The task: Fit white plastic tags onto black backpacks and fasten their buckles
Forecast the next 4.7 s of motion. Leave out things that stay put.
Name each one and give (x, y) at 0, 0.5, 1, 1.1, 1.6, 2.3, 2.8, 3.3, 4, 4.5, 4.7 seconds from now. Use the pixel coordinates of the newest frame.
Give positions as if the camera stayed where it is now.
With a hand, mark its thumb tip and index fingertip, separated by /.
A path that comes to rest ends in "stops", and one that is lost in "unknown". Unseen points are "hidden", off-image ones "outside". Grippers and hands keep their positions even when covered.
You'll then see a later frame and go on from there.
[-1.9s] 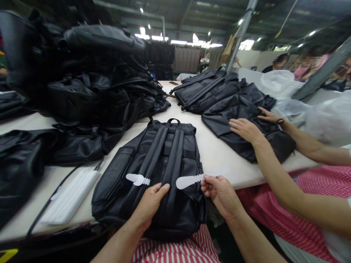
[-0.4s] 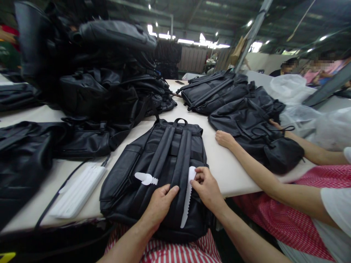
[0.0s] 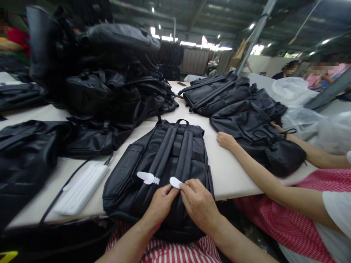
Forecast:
white plastic tag: (177, 183) (179, 184) (194, 159) (201, 149) (212, 139) (194, 178) (188, 178) (197, 183) (211, 157) (190, 189) (186, 189)
white plastic tag: hidden hidden (191, 142) (201, 131) (212, 134) (200, 165) (189, 165) (207, 172) (221, 153) stops
right hand: (186, 190)/(181, 189) (186, 185)/(182, 189) (194, 145)/(198, 147) (203, 136)/(207, 137) (212, 136)/(215, 140) (195, 161)/(189, 161) (191, 167)/(184, 166) (210, 173)/(207, 168) (207, 158)/(206, 154) (196, 187)/(190, 174) (192, 186)/(186, 171)

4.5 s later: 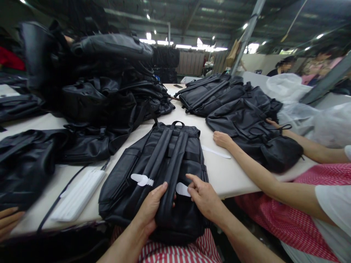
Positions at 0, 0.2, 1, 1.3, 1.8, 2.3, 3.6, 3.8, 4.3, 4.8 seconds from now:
white plastic tag: (184, 190) (180, 190) (162, 186) (162, 185) (177, 187) (167, 185) (164, 185) (166, 187) stops
left hand: (168, 184)/(172, 191) (170, 185)/(174, 190) (171, 187)/(172, 183) (173, 187)/(174, 183) (169, 185)/(172, 182) (175, 187)/(174, 184) (161, 190)/(165, 190) (161, 187)/(162, 188) (166, 186)/(166, 192) (163, 185)/(164, 192)
right hand: (190, 188)/(184, 175) (186, 187)/(181, 173) (177, 188)/(173, 176) (176, 187)/(172, 176) (195, 195)/(183, 183) (175, 186)/(169, 189) (167, 186)/(168, 187) (169, 186)/(167, 186) (170, 182)/(168, 180) (171, 185)/(174, 191)

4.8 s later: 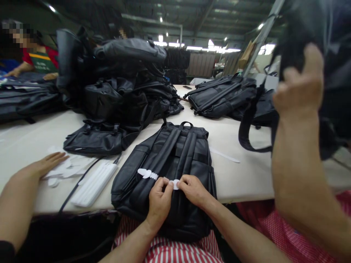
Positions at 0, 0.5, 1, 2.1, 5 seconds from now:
left hand: (171, 182)/(172, 188) (174, 181)/(174, 188) (174, 180)/(173, 189) (173, 176)/(173, 184) (11, 107)/(20, 105)
right hand: (179, 183)/(181, 189) (182, 184)/(186, 192) (183, 185)/(188, 191) (184, 182)/(187, 187) (69, 126)/(77, 128)

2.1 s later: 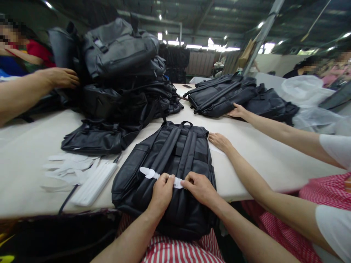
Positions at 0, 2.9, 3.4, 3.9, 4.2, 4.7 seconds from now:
black backpack with buckles: (121, 50) (121, 50) (121, 50) (121, 50) (133, 60) (166, 88)
left hand: (174, 175)/(174, 183) (8, 106)/(17, 103) unknown
right hand: (184, 181)/(187, 186) (68, 126)/(76, 127) unknown

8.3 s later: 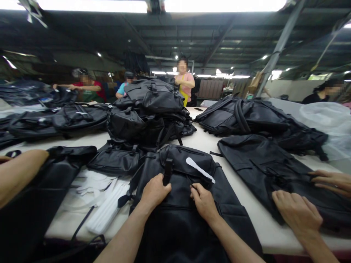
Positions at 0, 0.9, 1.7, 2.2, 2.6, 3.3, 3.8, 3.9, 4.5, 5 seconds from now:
black backpack with buckles: (184, 208) (181, 215) (178, 214) (179, 211) (178, 214) (176, 216) (180, 216) (181, 216) stops
left hand: (168, 184)/(164, 183) (167, 178)/(162, 186) (169, 168)/(168, 173) (166, 174)/(168, 175) (170, 184)/(173, 182) (168, 188)/(170, 186) (165, 190)/(170, 185) (165, 190)/(170, 185) (166, 193)/(170, 186) (165, 196)/(171, 185)
right hand: (192, 188)/(189, 190) (167, 201)/(162, 193) (166, 196)/(164, 193) (171, 172)/(167, 173) (173, 172)/(167, 173) (171, 175)/(166, 175) (163, 221)/(157, 209) (162, 210)/(158, 207) (163, 210)/(161, 209) (165, 211)/(162, 210)

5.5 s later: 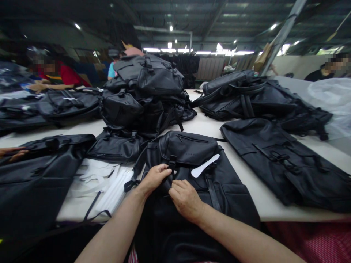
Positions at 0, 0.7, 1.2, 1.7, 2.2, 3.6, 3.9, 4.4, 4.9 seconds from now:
white plastic tag: (206, 165) (206, 165) (206, 165) (206, 165) (206, 163) (214, 168) (215, 164) (213, 169) (213, 164)
black backpack with buckles: (191, 197) (192, 205) (193, 205) (191, 199) (187, 194) stops
left hand: (173, 170)/(173, 173) (172, 173)/(173, 175) (173, 173)/(173, 174) (168, 165)/(164, 159) (204, 175)/(201, 176) (211, 175)/(211, 172) (211, 173)/(212, 169) (213, 170)/(213, 175) (214, 167)/(214, 174)
right hand: (172, 193)/(171, 196) outside outside (219, 177)/(216, 174) (211, 160)/(211, 166) (214, 174)/(217, 178) (214, 170)/(218, 174) (213, 182)/(217, 186) (214, 172)/(219, 175)

